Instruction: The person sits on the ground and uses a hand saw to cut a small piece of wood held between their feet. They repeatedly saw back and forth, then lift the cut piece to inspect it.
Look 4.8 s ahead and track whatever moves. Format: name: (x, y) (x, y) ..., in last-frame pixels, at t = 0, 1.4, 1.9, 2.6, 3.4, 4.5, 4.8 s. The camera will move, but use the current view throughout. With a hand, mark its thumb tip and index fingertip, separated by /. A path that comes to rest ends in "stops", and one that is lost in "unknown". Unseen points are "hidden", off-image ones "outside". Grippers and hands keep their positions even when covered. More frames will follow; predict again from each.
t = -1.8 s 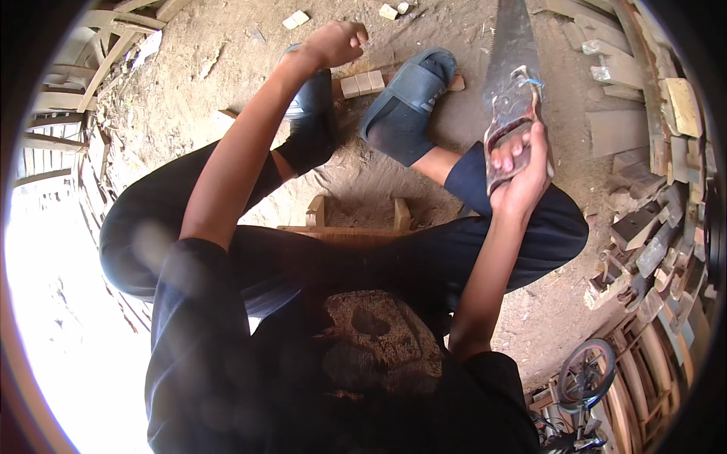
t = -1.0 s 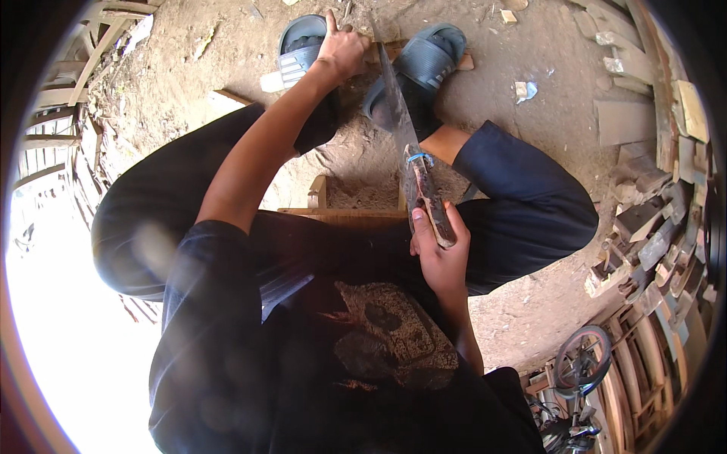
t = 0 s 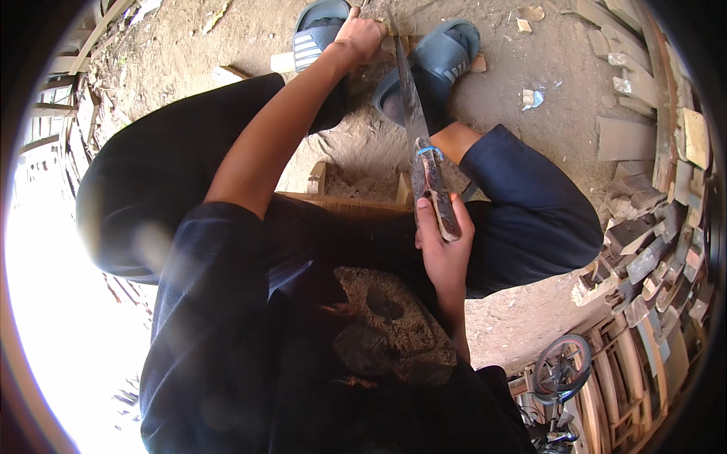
hand saw: (417, 127) (422, 155) (414, 157) (415, 148) (410, 132) (512, 64) (509, 68)
notched pale wood block: (389, 45) (385, 44) (381, 42) (380, 47) (381, 48) (360, 3) (360, 3)
left hand: (377, 46)/(374, 40) (376, 56)/(368, 40) (379, 55)/(366, 36) (373, 56)/(363, 41) (370, 58)/(361, 47) outside outside
right hand: (420, 203)/(426, 204) (426, 239)/(445, 200) (412, 234)/(434, 194) (415, 218)/(438, 182) (410, 208)/(428, 173) (524, 136)/(533, 111) (516, 136)/(525, 115)

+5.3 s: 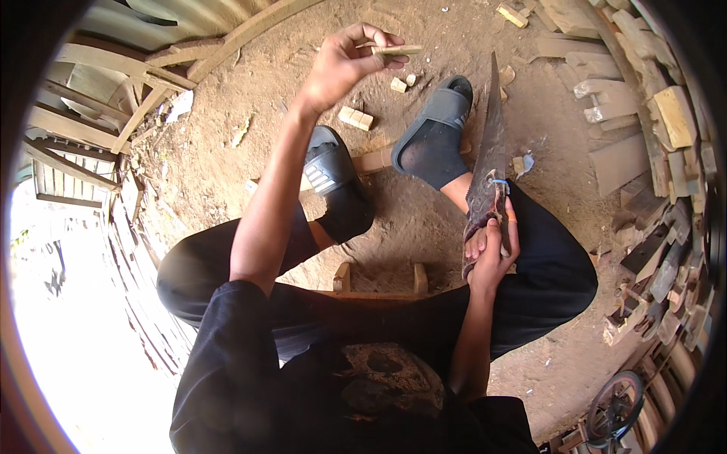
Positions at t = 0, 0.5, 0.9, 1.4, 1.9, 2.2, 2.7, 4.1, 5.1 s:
hand saw: (491, 161) (496, 167) (484, 170) (628, 228) (501, 143) (453, 164) (450, 168) (465, 180) (454, 177)
small flat wood piece: (396, 50) (500, 150) (415, 119) (421, 93) (436, 141) (435, 148) (437, 146) (446, 150) (439, 147)
left hand: (388, 60)/(389, 44) (439, 131)/(446, 121) (405, 113)/(401, 103) (418, 85)/(404, 77) (432, 135)/(427, 128) (433, 156)/(430, 143) (432, 142)/(423, 142) (439, 164)/(439, 151) (441, 150)/(429, 147)
right hand: (492, 222)/(501, 198) (491, 225)/(503, 202) (484, 234)/(494, 207) (620, 363)/(647, 301) (514, 217)/(529, 193) (462, 219)/(472, 197) (458, 219)/(467, 199) (468, 236)/(476, 218) (456, 233)/(467, 211)

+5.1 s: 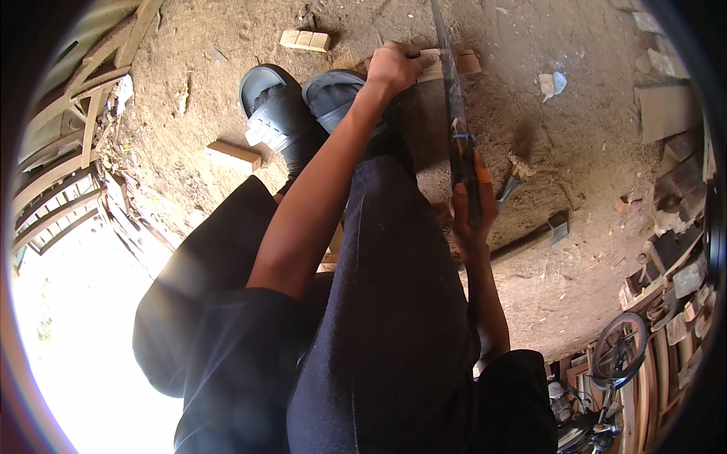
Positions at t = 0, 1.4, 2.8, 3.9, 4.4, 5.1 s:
hand saw: (456, 104) (456, 114) (459, 105) (463, 130) (470, 150) (484, 195)
left hand: (436, 61)/(418, 55) (429, 63)/(411, 53) (434, 79)/(428, 43) (436, 75)/(425, 46) stops
right hand: (460, 185)/(476, 153) (458, 179)/(476, 148) (461, 171)/(474, 142) (474, 201)/(486, 169) (481, 230)/(493, 199) (494, 288)/(508, 256)

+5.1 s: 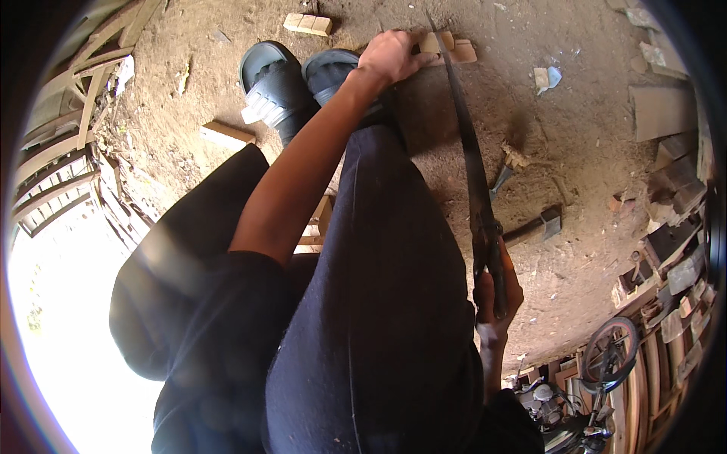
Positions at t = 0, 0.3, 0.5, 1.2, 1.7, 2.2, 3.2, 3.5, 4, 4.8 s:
hand saw: (477, 176) (481, 185) (480, 186) (477, 187) (481, 189) (516, 177) (479, 168) (479, 179) (482, 182) (470, 181)
small flat wood piece: (434, 43) (433, 41) (433, 42) (432, 50) (429, 46) (425, 23) (442, 43) (448, 45) stops
left hand: (433, 57)/(422, 36) (433, 57)/(423, 36) (430, 56)/(419, 37) (429, 50)/(417, 44) (428, 47)/(420, 41) (431, 27)/(420, 11) (438, 61)/(433, 46) (438, 57)/(439, 45) (429, 61)/(442, 41) (426, 60)/(439, 42)
right hand: (488, 270)/(501, 239) (492, 286)/(506, 252) (490, 287)/(502, 253) (488, 280)/(501, 249) (493, 285)/(509, 251) (515, 276)/(531, 246) (486, 261)/(501, 231) (486, 269)/(504, 237) (488, 273)/(503, 241) (469, 262)/(490, 226)

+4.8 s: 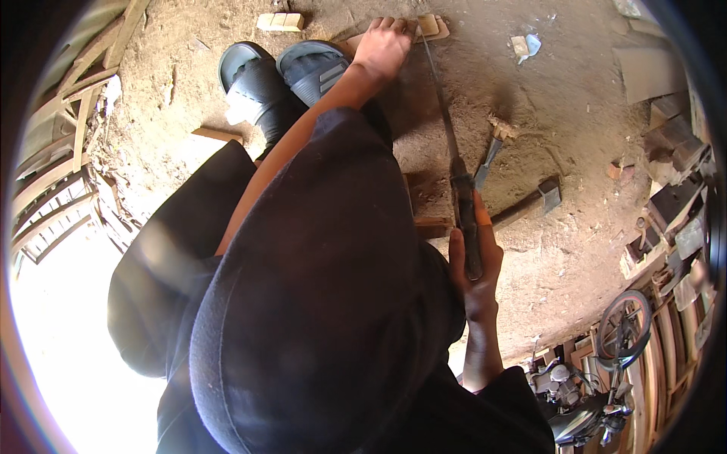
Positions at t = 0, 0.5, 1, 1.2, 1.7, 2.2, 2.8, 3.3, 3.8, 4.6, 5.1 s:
hand saw: (454, 153) (469, 158) (459, 129) (465, 140) (448, 99) (449, 103) (447, 111) (449, 117) (452, 130) (439, 91) (445, 101)
left hand: (402, 43)/(413, 24) (409, 45)/(411, 35) (407, 43)/(412, 33) (410, 42)/(417, 30) (400, 49)/(402, 48) (400, 48)/(402, 46) (398, 48)/(400, 43) (399, 49)/(401, 47) (397, 47)/(400, 44) (418, 31)/(413, 27) (419, 28)/(413, 26)
right hand: (463, 238)/(481, 198) (479, 235)/(492, 197) (473, 209)/(482, 177) (476, 209)/(488, 173) (456, 171)/(467, 141) (456, 168)/(469, 136) (454, 181)/(469, 150) (456, 184)/(469, 153) (456, 182)/(469, 151) (444, 165)/(461, 134) (451, 171)/(465, 143)

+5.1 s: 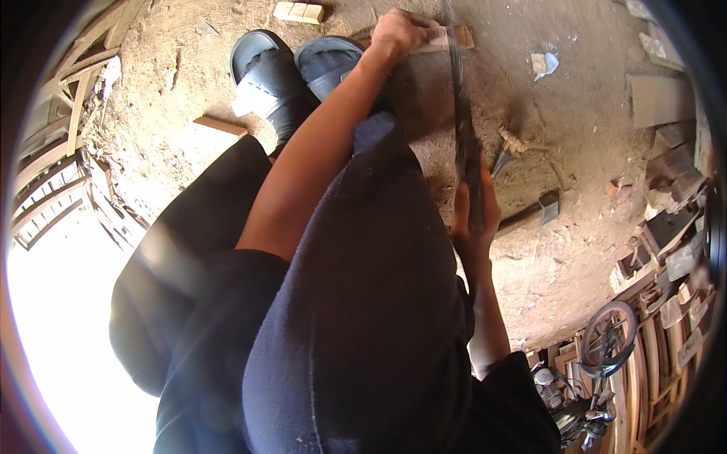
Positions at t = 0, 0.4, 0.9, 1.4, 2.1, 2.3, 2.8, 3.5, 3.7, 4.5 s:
hand saw: (462, 113) (458, 123) (457, 85) (456, 104) (449, 112) (453, 113) (461, 104) (461, 96) (467, 93) (467, 109)
left hand: (437, 33)/(430, 29) (435, 35)/(426, 27) (436, 34)/(424, 27) (429, 22)/(416, 24) (428, 8)/(416, 25) (419, 15)/(412, 26) (417, 21)/(402, 8) (426, 23)/(416, 11) (440, 45)/(430, 21) (439, 43)/(428, 25)
right hand: (463, 185)/(477, 156) (457, 186)/(474, 156) (456, 153)/(469, 126) (448, 165)/(468, 136) (441, 175)/(464, 148) (442, 175)/(465, 146) (461, 187)/(478, 153) (462, 182)/(477, 153) (475, 175)/(485, 146) (472, 191)/(490, 161)

